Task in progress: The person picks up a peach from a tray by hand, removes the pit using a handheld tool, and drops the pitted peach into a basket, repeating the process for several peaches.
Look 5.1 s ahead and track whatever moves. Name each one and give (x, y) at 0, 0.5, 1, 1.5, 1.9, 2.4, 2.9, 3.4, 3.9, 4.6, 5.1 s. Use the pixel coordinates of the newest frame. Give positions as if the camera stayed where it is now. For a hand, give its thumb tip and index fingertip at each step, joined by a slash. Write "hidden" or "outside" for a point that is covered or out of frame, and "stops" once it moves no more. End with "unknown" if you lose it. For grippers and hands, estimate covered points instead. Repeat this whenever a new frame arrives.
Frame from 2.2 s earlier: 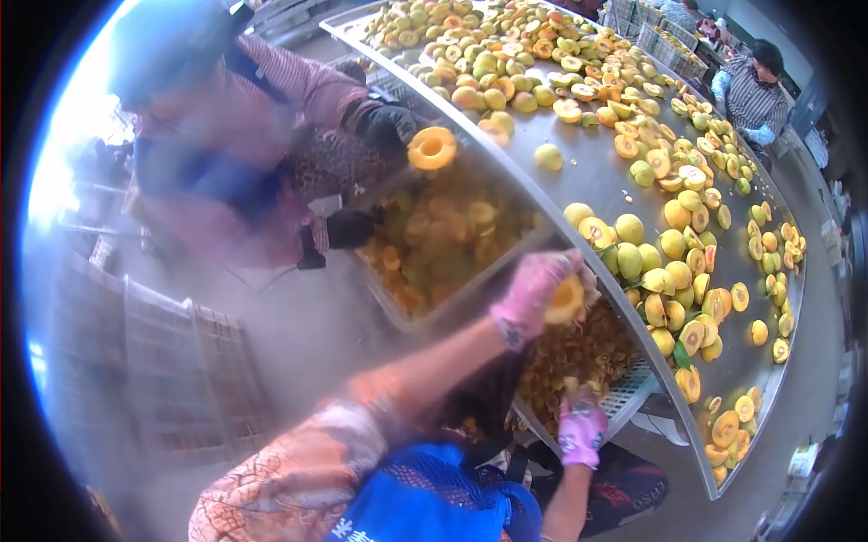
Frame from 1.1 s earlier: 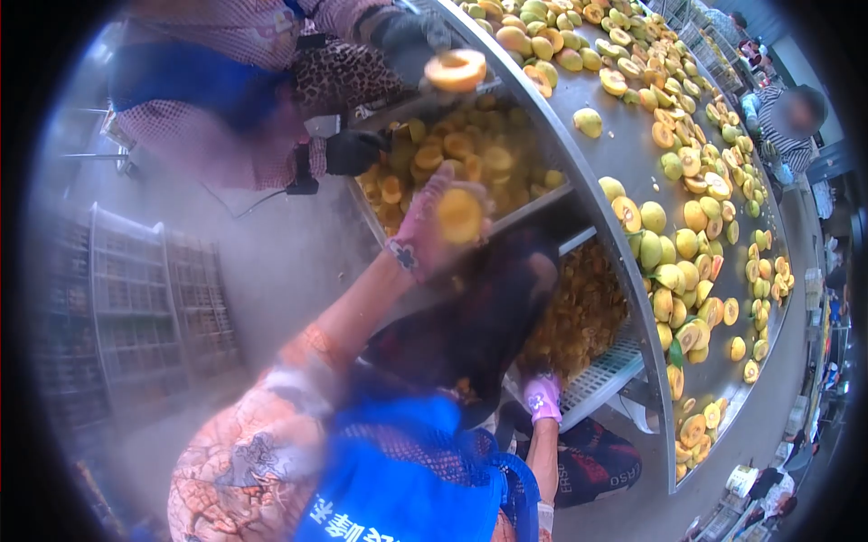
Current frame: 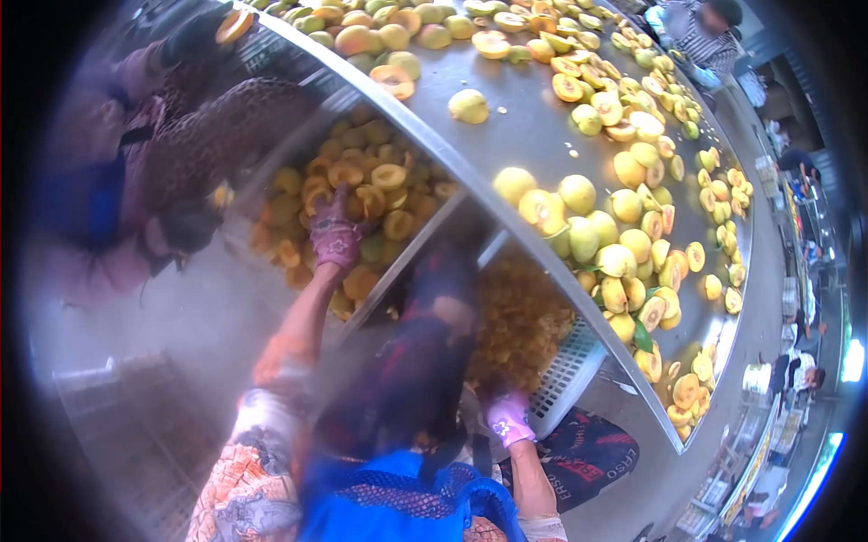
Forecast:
metal pitting tool with wooden handle: hidden hidden hidden (499, 366) (575, 381) (573, 383) (559, 391) (550, 410) (577, 431) (523, 396) (492, 376)
yellow peach half: (468, 106) (468, 106) (484, 138) (512, 199) (595, 353) (602, 376) (602, 389) (583, 402) (597, 413) (395, 218) hidden
yellow peach half: (576, 194) (576, 194) (576, 194) (576, 194) (576, 194) (576, 194) (576, 194) (576, 194) (576, 194) (576, 194) (580, 234)
left hand: (366, 223)/(343, 186) (430, 220)/(435, 209) (479, 134)/(486, 116) (510, 152)/(545, 170) (610, 325)/(620, 331) (623, 359)/(630, 359) (628, 372)/(617, 378) (621, 383)/(595, 395) (627, 394)/(595, 406) (402, 192)/(393, 183) (586, 205)/(597, 183)
right hand: (480, 394)/(488, 383) (489, 397)/(495, 389) (471, 396)/(478, 382) (491, 393)/(508, 366) (538, 407)/(564, 386) (543, 414)/(557, 391) (531, 414)/(570, 378) (530, 434)/(549, 392) (575, 456)/(549, 444) (510, 398)/(515, 386) (492, 399)/(506, 373)

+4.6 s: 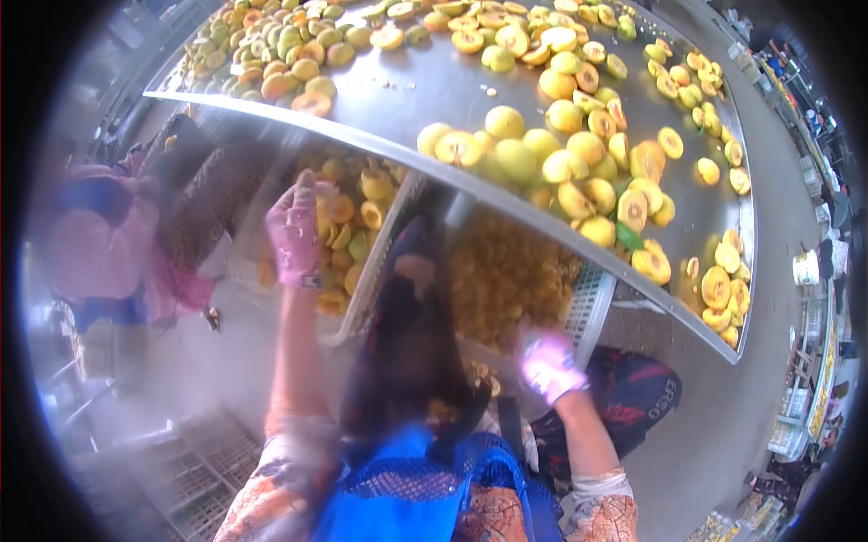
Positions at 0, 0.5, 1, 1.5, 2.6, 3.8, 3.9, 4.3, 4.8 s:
metal pitting tool with wooden handle: (507, 333) (484, 326) (524, 308) (539, 326) (558, 353) hidden hidden (529, 315) (554, 326)
yellow peach half: (505, 125) (501, 153) (493, 205) (536, 293) (561, 321) hidden hidden hidden hidden
yellow peach half: (458, 149) (458, 149) (458, 149) (458, 149) (458, 149) (444, 122) (438, 124) (504, 224) (555, 301)
left hand: (321, 181)/(319, 179) (513, 129)/(519, 106) (464, 151)/(518, 166) (518, 266)/(556, 263) (556, 274)/(582, 307) (443, 129)/(450, 110) (444, 110)/(446, 97) (482, 169)/(528, 180) (554, 270)/(577, 261)
right hand: (517, 346)/(521, 334) (489, 348)/(497, 319) (501, 355)/(502, 323) (511, 358)/(529, 318) (577, 374)/(553, 396) (487, 357)/(502, 333) (485, 356)/(502, 331) (502, 351)/(525, 314) (521, 357)/(556, 315)

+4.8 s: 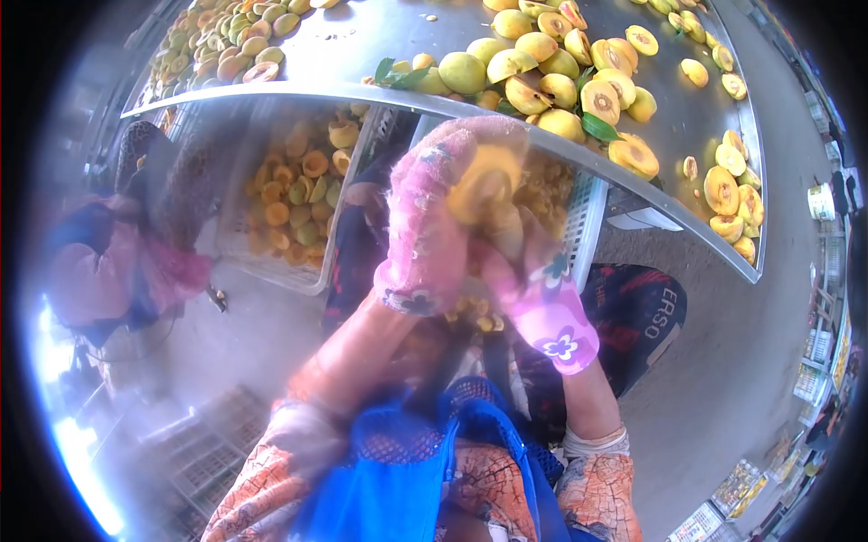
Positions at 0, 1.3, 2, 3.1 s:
metal pitting tool with wooden handle: (503, 224) (534, 221) hidden (497, 220)
yellow peach half: (484, 186) (446, 168) hidden hidden
yellow-green peach half: (462, 73) (462, 73) (462, 73) (475, 181)
left hand: (453, 138)/(496, 132) (413, 106)/(449, 121) (437, 56)/(434, 36) (431, 132)/(486, 140)
right hand: (469, 264)/(503, 210) (534, 250)/(510, 274) (476, 281)/(486, 263) (480, 260)/(470, 222)

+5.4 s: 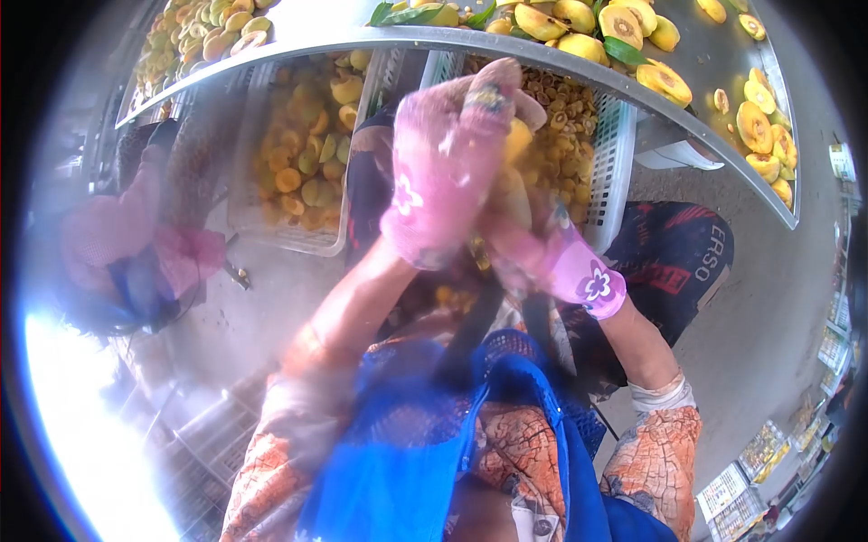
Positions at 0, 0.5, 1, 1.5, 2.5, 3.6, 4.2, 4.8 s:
metal pitting tool with wooden handle: (510, 192) (515, 192) (516, 195) (514, 179) (504, 199) hidden hidden (488, 198)
yellow-green peach half: (513, 141) (526, 153) (520, 140) (517, 135) (509, 155) (264, 135) hidden hidden
left hand: (519, 83)/(530, 117) (546, 87)/(546, 131) (504, 96)/(536, 114) (501, 67)/(529, 111) (505, 121)/(507, 133) (219, 108)/(275, 88) (311, 31)/(289, 11) outside
right hand: (488, 250)/(476, 189) (512, 222)/(497, 190) (498, 221)/(500, 241) (521, 204)/(496, 231) (519, 228)/(486, 233) (542, 229)/(544, 215) (492, 219)/(511, 186) (496, 248)/(492, 200)

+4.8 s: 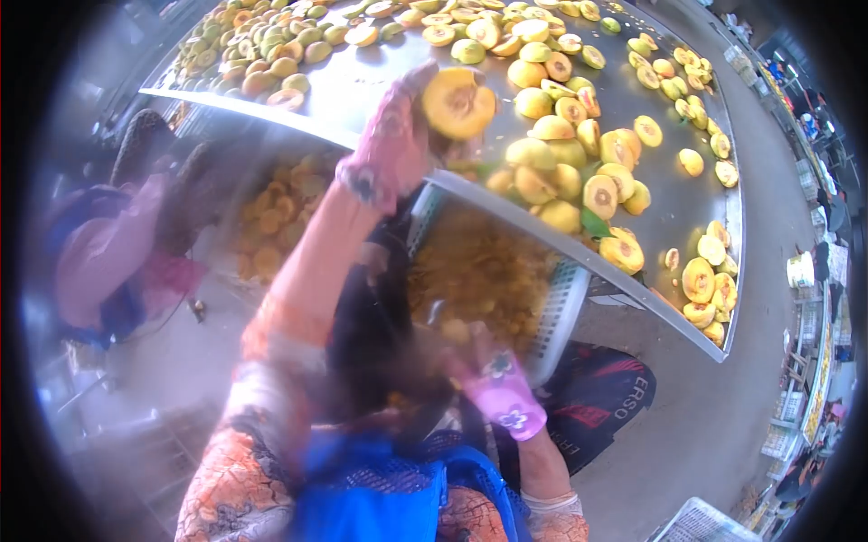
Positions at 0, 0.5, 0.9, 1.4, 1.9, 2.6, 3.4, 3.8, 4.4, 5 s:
metal pitting tool with wooden handle: (452, 329) (456, 310) (464, 321) (466, 344) (467, 354) (456, 336) (499, 310) (493, 312) (480, 317) (476, 328)
yellow peach half: (457, 103) (427, 280) (453, 292) (469, 319) (470, 325) (457, 308) (329, 218) hidden hidden hidden
yellow peach half: (529, 153) (529, 153) (529, 153) (529, 153) (529, 153) (529, 153) (529, 153) (529, 153) (440, 222) (468, 296)
left hand: (431, 66)/(469, 84) (398, 246)/(449, 247) (423, 251)/(464, 264) (489, 268)/(498, 297) (475, 274)/(495, 300) (467, 264)/(482, 297) (293, 181)/(326, 179) (498, 145)/(495, 104) (399, 161)/(460, 180) (457, 281)/(479, 266)
right hand: (450, 372)/(455, 332) (431, 356)/(442, 315) (455, 361)/(435, 328) (444, 369)/(455, 326) (446, 390)/(450, 372) (445, 368)/(440, 341) (476, 354)/(477, 346) (447, 371)/(458, 356) (455, 370)/(462, 327) (455, 379)/(454, 331)

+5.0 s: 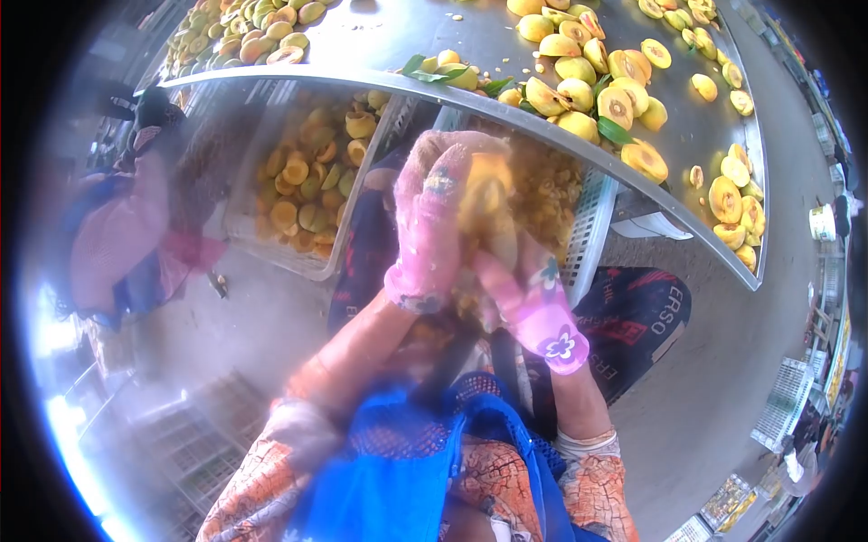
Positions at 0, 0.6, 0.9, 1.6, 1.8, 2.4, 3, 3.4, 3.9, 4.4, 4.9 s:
metal pitting tool with wooden handle: (499, 233) (491, 250) (491, 256) (495, 251) (498, 249) (511, 186) (499, 222) (492, 243) (494, 220) (494, 238) (489, 247)
yellow peach half: (486, 187) (498, 214) (507, 207) (509, 210) (508, 209) (390, 172) hidden hidden hidden hidden hidden
yellow peach half: (560, 46) (560, 46) (560, 46) (560, 46) (560, 46) (560, 46) (516, 49) (472, 55) (455, 182) (474, 196) (479, 203)
left hand: (470, 156)/(494, 152) (509, 176)/(519, 195) (508, 175)/(521, 188) (511, 164)/(524, 202) (485, 146)/(524, 190) (347, 127)/(396, 137) (565, 42)/(564, 17) (466, 10)/(495, 30) (415, 135)/(459, 134) (434, 133)/(488, 172) (441, 176)/(492, 188)
right hand: (482, 293)/(476, 235) (490, 293)/(466, 255) (472, 296)/(464, 262) (507, 265)/(495, 296) (512, 264)/(500, 296) (500, 226)/(490, 224) (491, 271)/(498, 231) (487, 287)/(495, 242) (475, 277)/(460, 244) (477, 271)/(487, 230) (475, 279)/(477, 246)

